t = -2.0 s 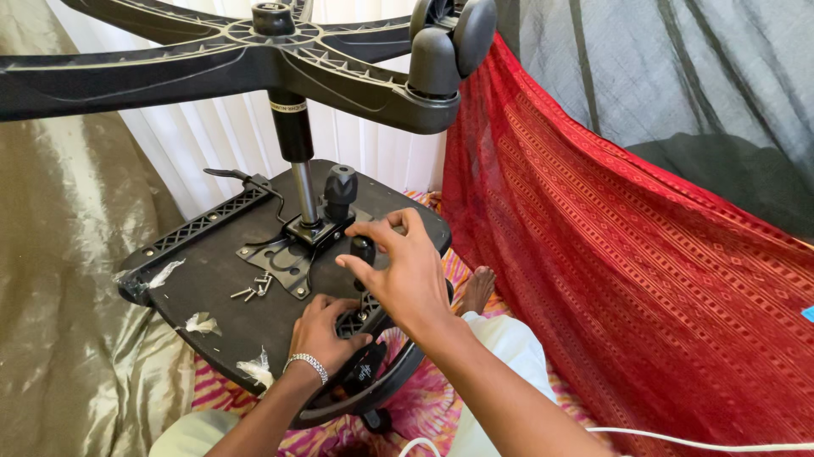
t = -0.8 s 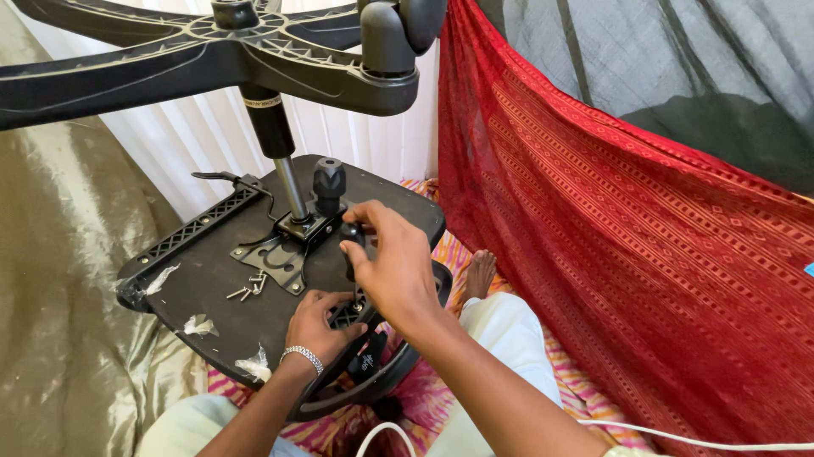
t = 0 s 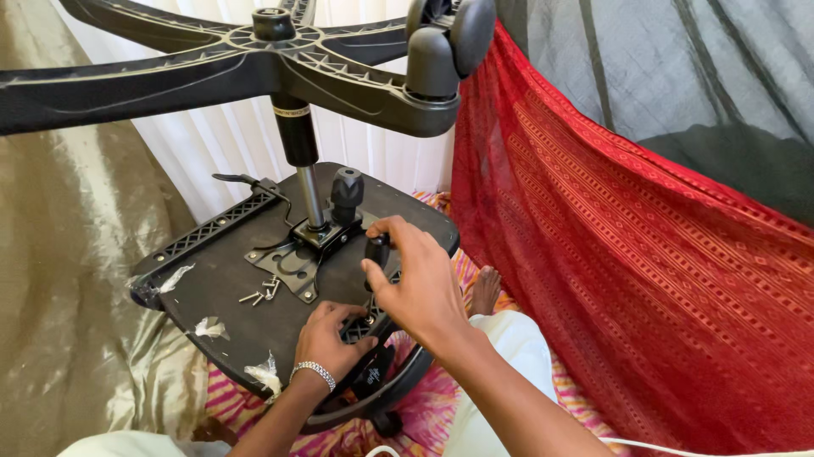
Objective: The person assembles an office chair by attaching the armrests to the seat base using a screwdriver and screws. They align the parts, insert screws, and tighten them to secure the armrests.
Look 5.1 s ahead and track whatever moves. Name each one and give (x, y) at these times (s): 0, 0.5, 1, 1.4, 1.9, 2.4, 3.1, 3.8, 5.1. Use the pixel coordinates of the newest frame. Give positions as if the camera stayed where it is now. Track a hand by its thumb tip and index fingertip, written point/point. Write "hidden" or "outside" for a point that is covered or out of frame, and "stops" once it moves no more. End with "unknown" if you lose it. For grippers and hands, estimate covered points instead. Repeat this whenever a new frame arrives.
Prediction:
black-handled screwdriver: (375, 261) (375, 267) (367, 270) (373, 278) (362, 272) (357, 273) (366, 255) (367, 254) (329, 230)
black plastic loop armrest: (379, 345) (374, 336) (373, 338) (373, 336) (372, 339) (371, 347) (364, 333) stops
left hand: (372, 345)/(362, 312) (371, 345)/(364, 312) (369, 349)/(359, 315) (368, 349)/(361, 313) (367, 349)/(357, 314) (367, 334)/(357, 309) (364, 276)/(354, 236) (367, 275)/(348, 211) (361, 318)/(353, 305)
right hand: (368, 264)/(378, 235) (381, 273)/(380, 243) (358, 265)/(368, 234) (352, 279)/(366, 254) (372, 268)/(354, 237) (350, 275)/(351, 245) (359, 256)/(364, 223) (360, 262)/(357, 214) (308, 227)/(320, 202)

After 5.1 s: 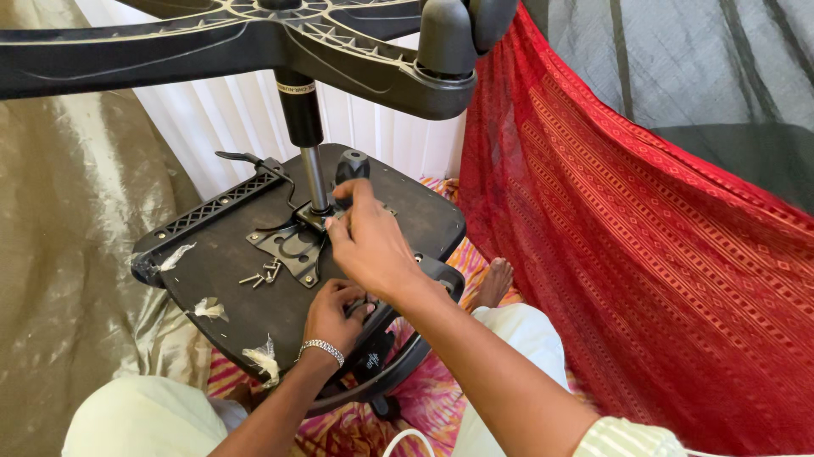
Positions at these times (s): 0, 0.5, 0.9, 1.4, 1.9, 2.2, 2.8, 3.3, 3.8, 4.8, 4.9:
black-handled screwdriver: (346, 216) (365, 246) (370, 252) (376, 259) (381, 265) hidden hidden hidden (379, 269) (366, 245) (364, 243)
left hand: (370, 307)/(362, 294) (373, 324)/(361, 297) stops
right hand: (325, 212)/(338, 187) (372, 265)/(361, 247) (382, 257)/(374, 223) (376, 221)/(390, 204) (386, 232)/(400, 221) (355, 244)/(387, 219) (372, 224)/(400, 226) (378, 235)/(398, 226) (387, 230)/(401, 223) (370, 244)/(371, 231) (365, 259)/(357, 233)

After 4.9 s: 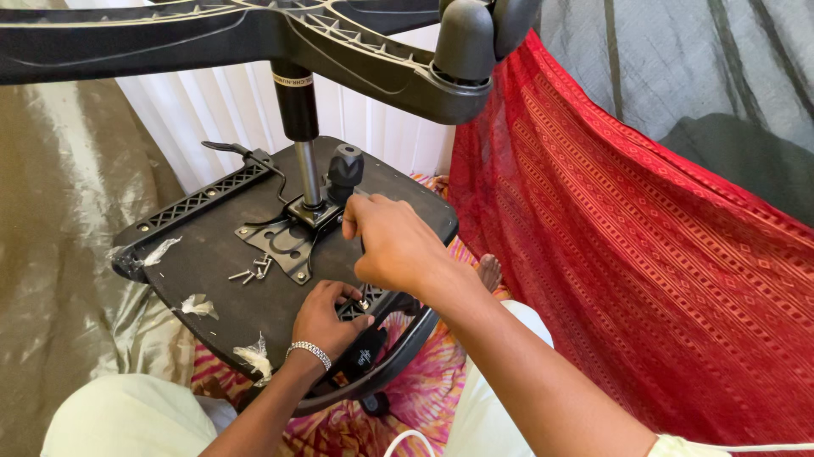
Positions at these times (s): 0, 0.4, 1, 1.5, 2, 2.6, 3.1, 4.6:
black-handled screwdriver: (361, 241) (363, 241) (404, 226) (384, 300) (387, 300) (320, 275) (304, 268) (396, 284)
small silver screw: (364, 305) (364, 305) (362, 300) hidden hidden (298, 289) (283, 279) hidden
left hand: (369, 322)/(354, 301) (369, 321)/(356, 299) (365, 304)/(348, 298) (368, 305)/(351, 304) (356, 287)/(341, 293) (291, 280)/(295, 279) (275, 280)/(275, 275) (376, 334)/(362, 296)
right hand: (362, 258)/(354, 231) (375, 260)/(360, 243) (382, 233)/(402, 214) (383, 316)/(370, 277) (388, 320)/(366, 277) (307, 289)/(316, 283) (286, 285)/(300, 274) (391, 298)/(380, 266)

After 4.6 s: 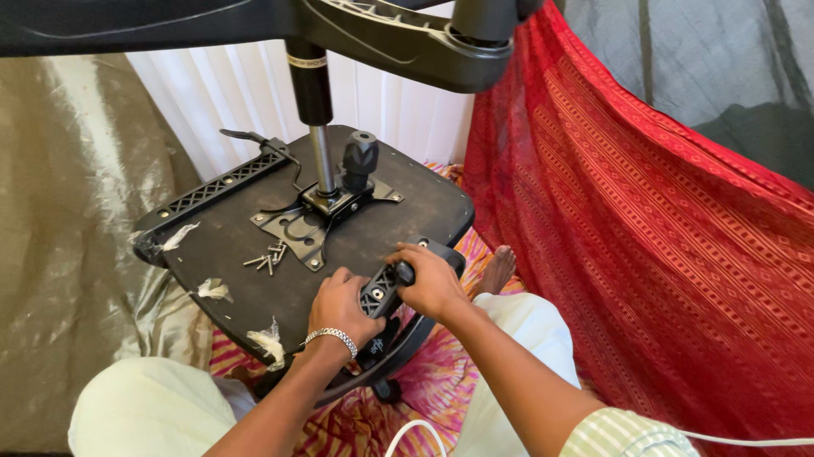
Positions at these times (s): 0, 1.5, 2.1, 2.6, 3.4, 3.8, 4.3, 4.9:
black-handled screwdriver: (403, 273) hidden (271, 271) (176, 295) (72, 284) outside (48, 438) outside
black plastic loop armrest: (384, 307) (425, 297) (338, 314) (210, 380) outside hidden outside outside
left hand: (382, 322)/(369, 284) (370, 233)/(382, 238) (239, 208)/(263, 208) (90, 267)/(132, 247) outside/(91, 339) outside outside outside
right hand: (398, 287)/(387, 254) (392, 238)/(420, 202) (286, 300)/(293, 252) (180, 356)/(190, 265) outside/(40, 300) outside outside (83, 443)/(91, 443)

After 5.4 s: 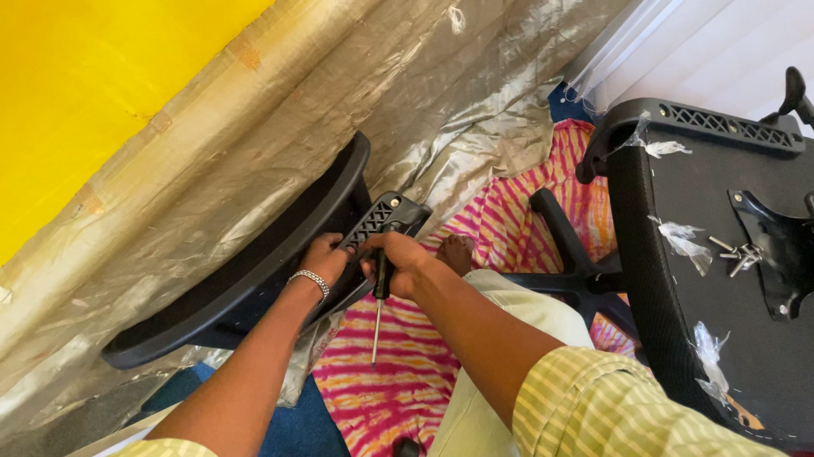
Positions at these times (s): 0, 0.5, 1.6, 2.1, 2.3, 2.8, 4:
black-handled screwdriver: (382, 284) (394, 277) (668, 296) (680, 425) (695, 427) (691, 333) (701, 333)
black plastic loop armrest: (356, 254) (337, 316) (472, 312) (472, 312) (472, 312) (472, 312) hidden
upside-down black office chair: (782, 248) (782, 248) outside outside outside outside (810, 269)
left hand: (351, 247)/(346, 236) (362, 242)/(358, 226) (591, 269)/(583, 212) (588, 286)/(582, 236) (597, 297)/(581, 260) (611, 319)/(614, 267) (619, 290)/(655, 206)
right hand: (363, 241)/(362, 248) (367, 242)/(370, 234) (656, 314)/(669, 293) (650, 371)/(655, 335) (649, 365)/(665, 351) (675, 334)/(707, 330) (685, 326)/(701, 324)

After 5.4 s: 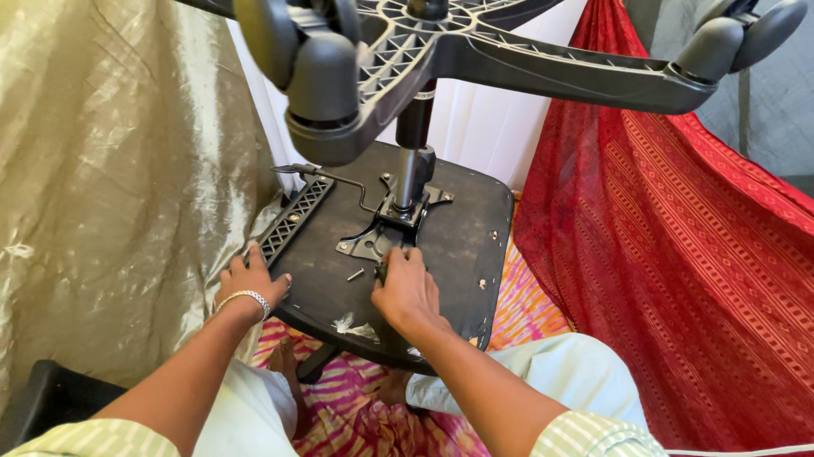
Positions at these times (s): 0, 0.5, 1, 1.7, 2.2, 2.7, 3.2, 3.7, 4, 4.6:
black-handled screwdriver: (383, 272) (373, 279) (380, 266) (353, 299) (355, 303) (343, 283) (338, 282) (317, 314) hidden hidden
left hand: (287, 280)/(249, 243) (314, 314)/(276, 279) (364, 343)/(309, 320) (359, 349)/(345, 335) (344, 346)/(346, 341) (348, 355)/(345, 338) (348, 310)/(353, 292) (347, 321)/(345, 288) (377, 384)/(347, 307) (353, 366)/(342, 321)
right hand: (378, 285)/(390, 260) (363, 290)/(372, 263) (345, 241)/(361, 253) (341, 239)/(344, 267) (342, 243)/(345, 270) (329, 288)/(351, 259) (333, 305)/(335, 271) (309, 298)/(339, 270) (319, 278)/(339, 267) (318, 306)/(345, 281)

